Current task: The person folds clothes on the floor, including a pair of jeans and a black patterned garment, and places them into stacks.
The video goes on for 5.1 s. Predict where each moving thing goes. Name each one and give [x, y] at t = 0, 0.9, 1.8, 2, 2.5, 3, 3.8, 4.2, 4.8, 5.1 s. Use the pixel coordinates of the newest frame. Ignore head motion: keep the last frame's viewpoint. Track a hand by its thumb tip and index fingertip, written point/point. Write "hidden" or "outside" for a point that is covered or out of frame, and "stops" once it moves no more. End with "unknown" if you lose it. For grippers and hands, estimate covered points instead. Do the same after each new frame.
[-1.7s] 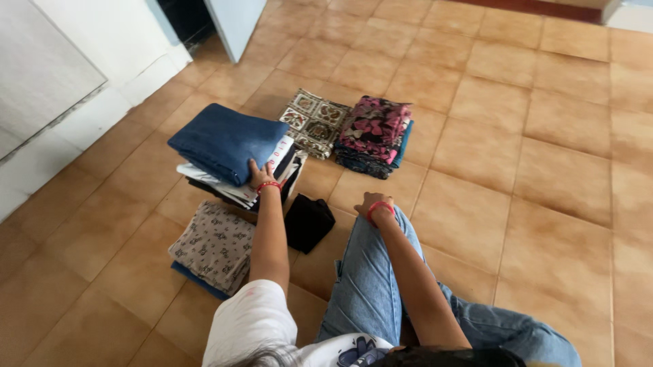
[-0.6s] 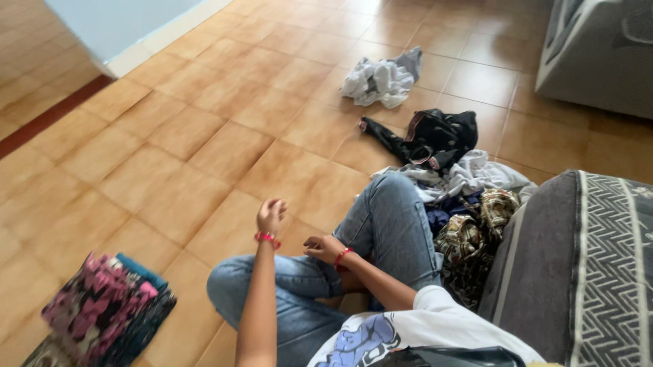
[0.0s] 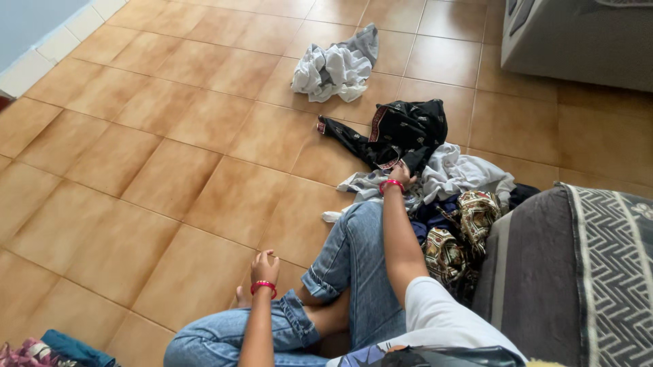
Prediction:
black patterned tunic with red trim: [403, 131] [309, 168] [222, 226] [215, 233] [244, 243] [237, 234] [163, 255] [102, 314] [164, 285] [163, 284]
left hand: [278, 255]/[272, 247] [254, 249]/[253, 247] [246, 262]/[219, 240] [242, 264]/[226, 237] [255, 281]/[256, 269] [249, 239]/[246, 227] [108, 287]/[105, 288] [125, 263]/[112, 268] [265, 257]/[250, 242] [262, 244]/[250, 241]
right hand: [396, 158]/[402, 154] [308, 184]/[314, 174] [283, 233]/[280, 206] [276, 210]/[278, 206] [337, 165]/[340, 166] [286, 224]/[282, 214] [300, 213]/[298, 211] [243, 306]/[231, 277] [267, 218]/[268, 218] [269, 230]/[266, 220]

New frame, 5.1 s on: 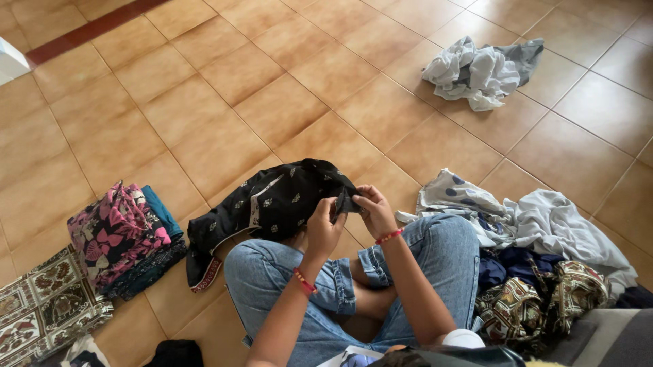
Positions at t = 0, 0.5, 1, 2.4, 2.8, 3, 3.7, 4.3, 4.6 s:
black patterned tunic with red trim: [284, 202] [289, 201] [285, 205] [368, 183] [413, 207] [430, 211] [385, 178] [336, 146] [322, 125]
left hand: [348, 208]/[338, 200] [336, 197]/[334, 198] [352, 200]/[350, 194] [315, 161]/[318, 148] [352, 206]/[350, 199] [367, 223]/[371, 205] [195, 163]/[193, 162] [113, 143]/[116, 138] [185, 98]/[166, 85]
right hand: [356, 198]/[357, 188] [370, 179]/[376, 175] [357, 194]/[355, 185] [530, 139]/[536, 131] [651, 109]/outside outside [619, 74]/[625, 72] [571, 62]/[572, 63] [461, 53]/[483, 37]

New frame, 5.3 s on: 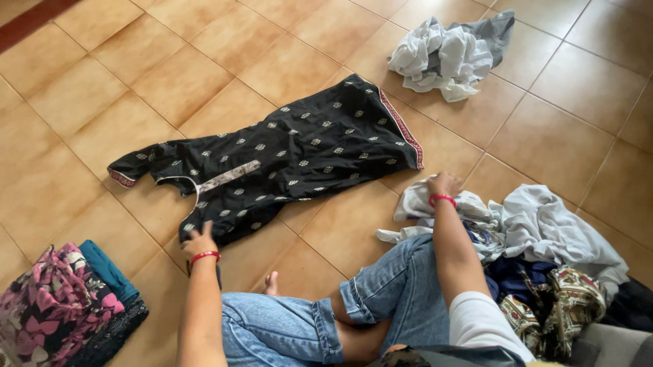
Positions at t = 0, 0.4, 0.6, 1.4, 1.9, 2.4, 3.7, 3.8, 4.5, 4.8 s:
black patterned tunic with red trim: [286, 158] [283, 166] [283, 167] [283, 167] [296, 168] [314, 183] [308, 209] [302, 209] [306, 205] [308, 207]
left hand: [222, 248]/[204, 222] [228, 246]/[220, 210] [248, 244]/[249, 207] [281, 229]/[296, 221] [263, 224]/[264, 213] [228, 260]/[208, 231] [131, 234]/[117, 230] [139, 214]/[107, 200] [214, 248]/[179, 241] [214, 248]/[187, 231]
right hand: [429, 176]/[441, 169] [393, 185]/[407, 154] [401, 169]/[421, 150] [404, 163]/[410, 159] [450, 145]/[458, 140] [464, 165]/[465, 158] [467, 140]/[471, 131] [454, 131]/[464, 122] [421, 174]/[454, 162] [422, 179]/[439, 174]

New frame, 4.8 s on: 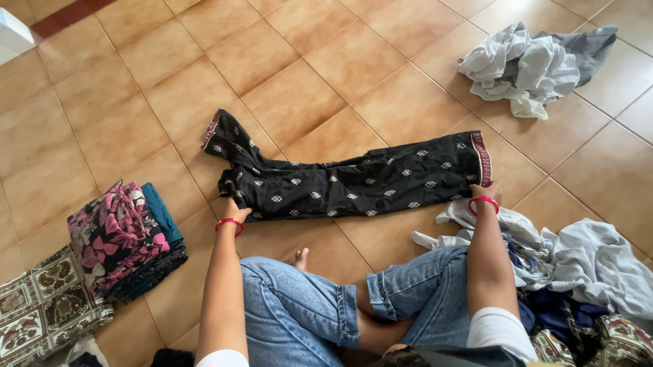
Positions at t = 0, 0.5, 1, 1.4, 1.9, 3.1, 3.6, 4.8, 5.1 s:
black patterned tunic with red trim: [347, 187] [345, 185] [372, 187] [363, 187] [368, 182] [363, 183] [358, 176] stops
left hand: [255, 206]/[234, 186] [238, 201]/[222, 193] [237, 194]/[229, 190] [238, 189]/[235, 177] [238, 188]/[227, 180] [278, 195]/[272, 189] [351, 211]/[350, 208] [338, 194]/[333, 198] [334, 196]/[330, 198]
right hand: [470, 181]/[490, 179] [489, 184]/[502, 179] [523, 182]/[554, 176] [371, 190]/[374, 177] [334, 216]/[335, 192] [349, 201]/[349, 191] [364, 201]/[364, 191] [372, 190]/[373, 183] [372, 189]/[373, 184]

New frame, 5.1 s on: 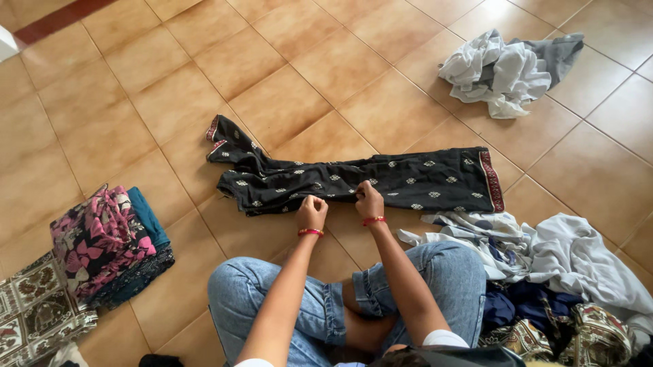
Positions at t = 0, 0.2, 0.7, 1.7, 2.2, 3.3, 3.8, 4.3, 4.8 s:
black patterned tunic with red trim: [347, 181] [345, 182] [349, 181] [346, 197] [361, 209] [349, 197] [348, 202] [348, 200] [341, 214]
left hand: [323, 201]/[318, 204] [323, 205]/[319, 206] [325, 198]/[320, 200] [221, 213]/[207, 211] [265, 232]/[260, 228] [244, 213]/[241, 213] [251, 201]/[239, 188] [248, 175]/[244, 175] [266, 221]/[255, 210]
right hand: [359, 194]/[360, 189] [357, 198]/[356, 193] [359, 197]/[358, 192] [346, 222]/[340, 209] [368, 234]/[369, 231] [260, 148]/[262, 141] [271, 191]/[273, 187] [256, 167]/[254, 162] [278, 219]/[271, 224]

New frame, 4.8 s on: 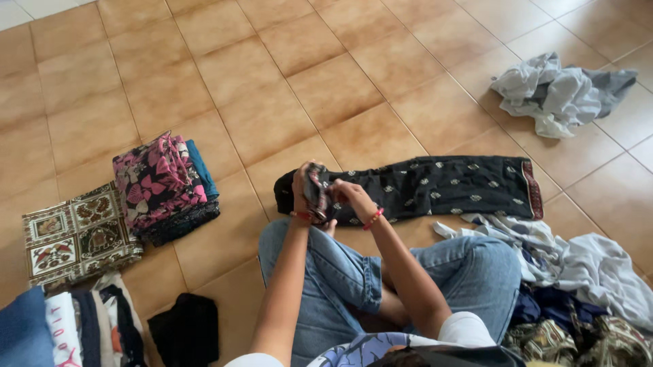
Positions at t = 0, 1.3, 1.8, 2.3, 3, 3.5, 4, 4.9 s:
black patterned tunic with red trim: [393, 192] [410, 191] [411, 196] [413, 197] [418, 198] [419, 197] [415, 195] [412, 194]
left hand: [320, 187]/[312, 175] [353, 213]/[336, 204] [337, 246]/[335, 239] [342, 252]/[344, 249] [330, 226]/[333, 223] [335, 235]/[346, 225] [334, 241]/[332, 237] [328, 239]/[332, 233]
right hand: [335, 184]/[327, 188] [349, 213]/[354, 211] [351, 235]/[353, 224] [357, 249]/[357, 234] [371, 236]/[372, 229] [341, 252]/[342, 241] [345, 239]/[342, 234] [334, 242]/[336, 236]

